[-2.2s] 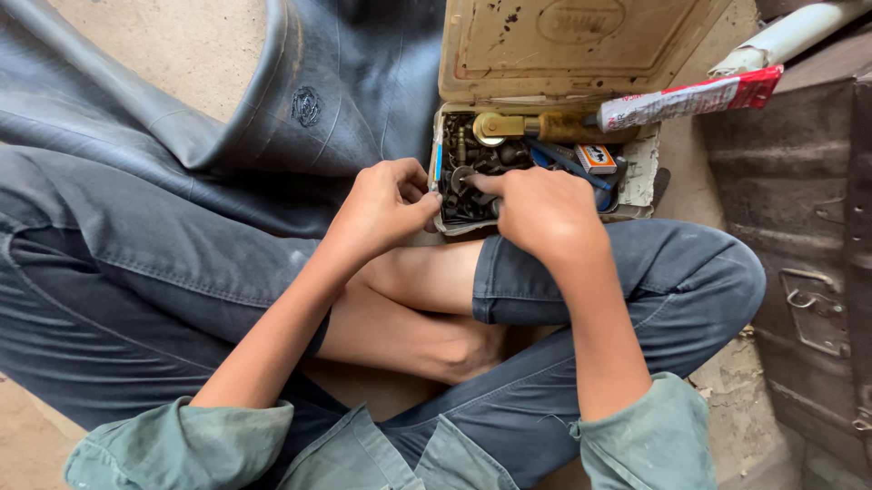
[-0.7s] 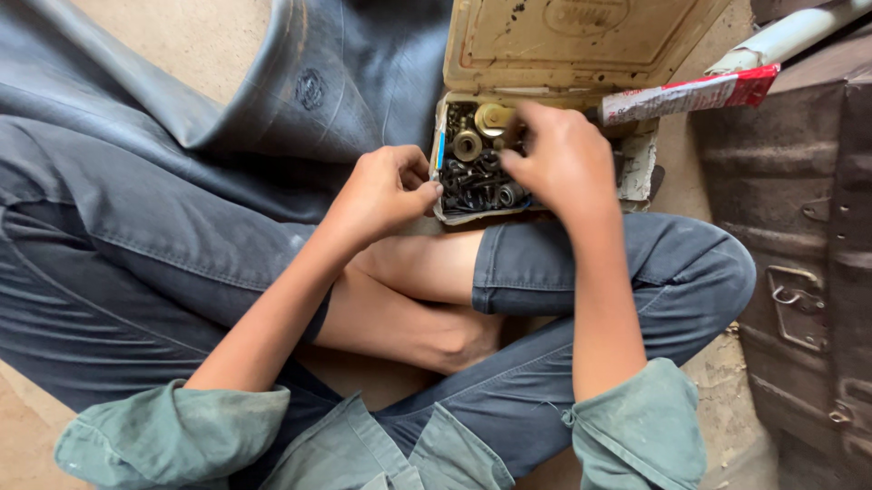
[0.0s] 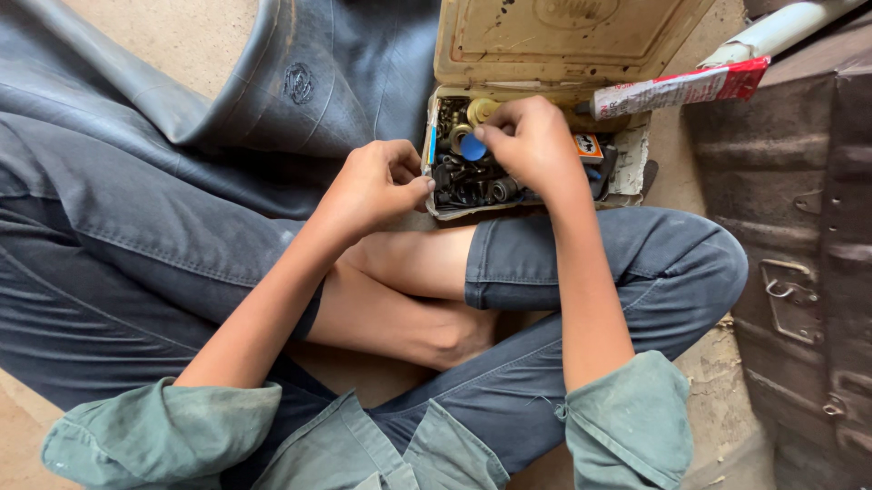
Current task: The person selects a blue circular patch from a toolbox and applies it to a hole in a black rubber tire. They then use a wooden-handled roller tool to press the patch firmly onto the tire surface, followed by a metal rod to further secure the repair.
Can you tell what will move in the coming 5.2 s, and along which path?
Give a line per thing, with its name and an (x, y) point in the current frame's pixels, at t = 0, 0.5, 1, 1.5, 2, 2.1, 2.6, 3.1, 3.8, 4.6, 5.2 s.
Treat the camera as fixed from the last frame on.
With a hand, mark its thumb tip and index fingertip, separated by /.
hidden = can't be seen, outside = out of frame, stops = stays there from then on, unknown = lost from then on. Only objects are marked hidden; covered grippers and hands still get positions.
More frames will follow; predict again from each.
blue round patch: (473, 147) (482, 142) (498, 133) (440, 162) (404, 160) (402, 163) hidden hidden hidden hidden hidden
blue round patch: hidden hidden (461, 155) (461, 155) (461, 155) (461, 155) (487, 134) (474, 117) (474, 117) hidden hidden
left hand: (427, 185)/(420, 181) (427, 187)/(418, 180) (438, 192)/(427, 184) (427, 169)/(426, 158) (395, 132)/(390, 166) (397, 132)/(389, 176) (473, 208)/(464, 194) (449, 213)/(444, 190) (435, 201)/(442, 187) (432, 195)/(431, 191) (423, 194)/(442, 179)
right hand: (476, 132)/(485, 127) (451, 170)/(453, 143) (510, 143)/(522, 140) (469, 165)/(468, 159) (494, 161)/(498, 133) (481, 178)/(478, 140) (501, 138)/(508, 126) (526, 102)/(527, 128) (470, 157)/(478, 134) (461, 147)/(473, 127) (464, 166)/(461, 172)

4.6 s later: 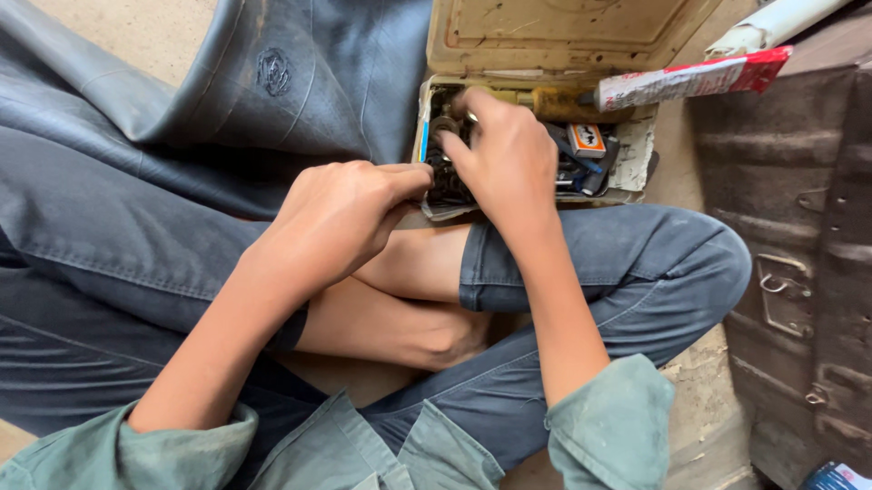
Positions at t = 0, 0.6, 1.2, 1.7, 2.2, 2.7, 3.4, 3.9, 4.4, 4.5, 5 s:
blue round patch with black back: hidden hidden hidden hidden hidden hidden hidden (474, 120) (560, 123) (557, 128) (532, 135)
left hand: (418, 201)/(417, 195) (408, 201)/(429, 182) (407, 204)/(428, 181) (413, 206)/(431, 179) (412, 203)/(432, 177) (411, 203)/(431, 178) (413, 208)/(433, 182) (408, 252)/(420, 228) (449, 224)/(449, 208) (439, 236)/(467, 205) (426, 213)/(436, 193)
right hand: (449, 140)/(463, 117) (453, 161)/(450, 166) (528, 169)/(512, 174) (495, 193)/(456, 176) (453, 128)/(427, 92) (487, 149)/(467, 145) (432, 158)/(430, 159) (468, 117)/(470, 90) (544, 120)/(548, 103) (537, 129)/(547, 116) (549, 108)/(518, 99)

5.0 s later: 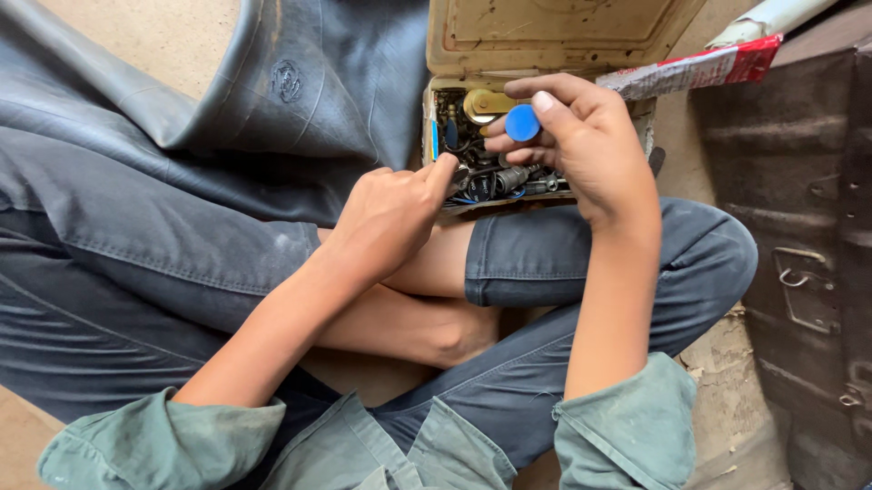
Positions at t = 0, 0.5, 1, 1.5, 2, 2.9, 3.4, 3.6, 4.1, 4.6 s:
orange matchbox: (584, 134) (584, 134) (584, 134) (584, 134) (584, 134) (584, 134) (584, 134) (584, 134) (561, 135) (574, 119)
blue round patch with black back: (522, 122) (553, 115) (443, 165) (443, 165) (443, 165) hidden hidden hidden hidden hidden
blue round patch: hidden hidden hidden hidden (535, 107) (441, 162) stops
thin metal rod: hidden hidden hidden hidden hidden hidden (564, 123) (570, 144) (584, 159) (603, 178)
left hand: (426, 201)/(435, 180) (459, 212)/(448, 176) (441, 224)/(437, 215) (426, 228)/(436, 212) (424, 229)/(435, 211) (424, 233)/(434, 211) (430, 229)/(432, 211) stops
right hand: (536, 96)/(509, 91) (603, 39)/(531, 85) (491, 115)/(486, 105) (458, 130)/(460, 117) (547, 103)/(545, 107) (473, 163)/(475, 147) (624, 108)/(619, 97) (619, 117)/(621, 110) (560, 124)/(570, 118) (519, 174)/(526, 157)

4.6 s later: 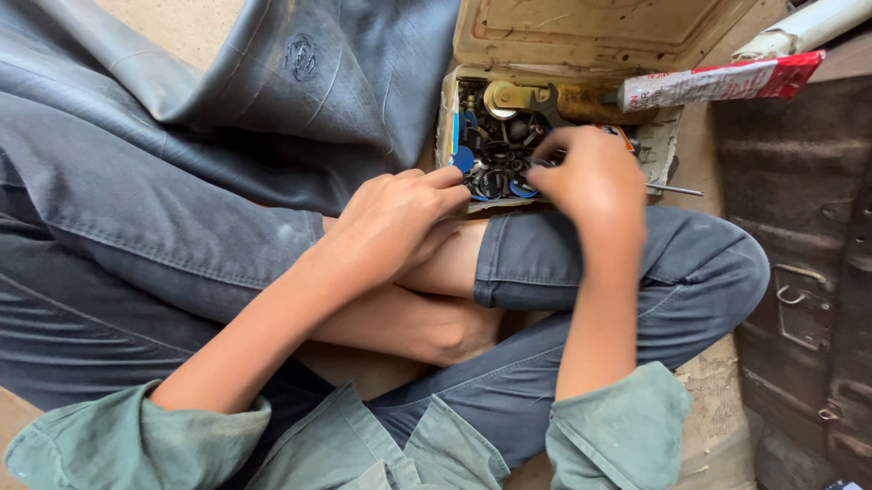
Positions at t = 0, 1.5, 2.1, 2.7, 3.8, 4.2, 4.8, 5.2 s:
wooden-handled roller tool: (564, 101) (557, 177) (577, 151) (586, 165) (422, 221) (392, 203) (392, 195) (391, 193)
red and silver glue tube: (719, 83) (683, 91) (674, 99) (673, 161) hidden hidden hidden hidden
dark open-ended wrench: (552, 113) hidden hidden hidden hidden (513, 120) (538, 191) (538, 191)
left hand: (453, 231)/(452, 211) (449, 230)/(450, 212) (574, 196)/(569, 153) (555, 185)/(579, 142) (427, 255)/(443, 199) (502, 258)/(504, 181) (500, 260)/(493, 206) (495, 258)/(489, 206)
right hand: (540, 178)/(548, 161) (588, 199)/(589, 154) (676, 128)/(734, 79) (724, 186)/(725, 181) (548, 203)/(519, 171) (527, 175)/(521, 146) (590, 133)/(608, 103) (580, 134)/(589, 99)

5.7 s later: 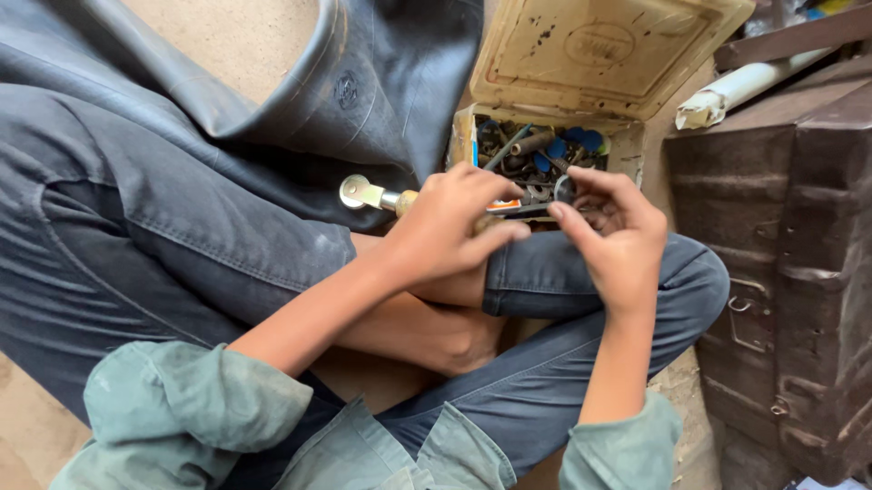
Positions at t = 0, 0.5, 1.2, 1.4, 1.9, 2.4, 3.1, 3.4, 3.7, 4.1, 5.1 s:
wooden-handled roller tool: (411, 204) (410, 209) (410, 209) (410, 209) (414, 203) (415, 204) (405, 223) (404, 222) (404, 221) (403, 219) (396, 224)
orange matchbox: (504, 203) (504, 203) (504, 203) (504, 203) (504, 203) (504, 203) (504, 203) (504, 203) (504, 203) (504, 203) (496, 183)
metal ring: (564, 189) (516, 211) (585, 185) (601, 179) hidden hidden hidden hidden hidden hidden hidden
black round patch: hidden (550, 208) (654, 163) hidden hidden hidden hidden hidden hidden hidden hidden
left hand: (521, 239)/(512, 200) (504, 208)/(511, 204) (499, 201)/(513, 183) (501, 204)/(505, 192) (508, 216)/(495, 217) (502, 216)/(492, 212) (483, 235)/(489, 218) (482, 237)/(489, 219) (480, 236)/(488, 218) (480, 236)/(488, 218) (444, 266)/(457, 249)
right hand: (554, 212)/(571, 175) (551, 222)/(560, 184) (665, 172)/(663, 169) (619, 165)/(610, 174) (535, 178)/(517, 144) (574, 180)/(588, 173) (514, 155)/(504, 123) (507, 159)/(503, 119) (507, 163)/(498, 123) (507, 166)/(493, 124) (488, 209)/(514, 152)

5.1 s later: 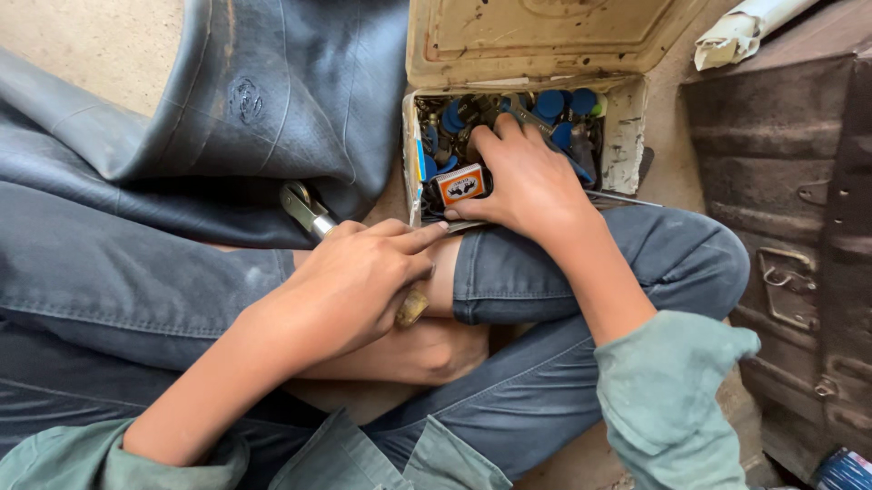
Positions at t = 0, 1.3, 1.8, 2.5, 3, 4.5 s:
orange matchbox: (461, 185) (552, 120) stops
right hand: (454, 215)/(478, 145) (486, 197)/(453, 163) (474, 169)/(452, 119) (492, 164)/(472, 106) (510, 172)/(478, 136) (477, 173)/(445, 126)

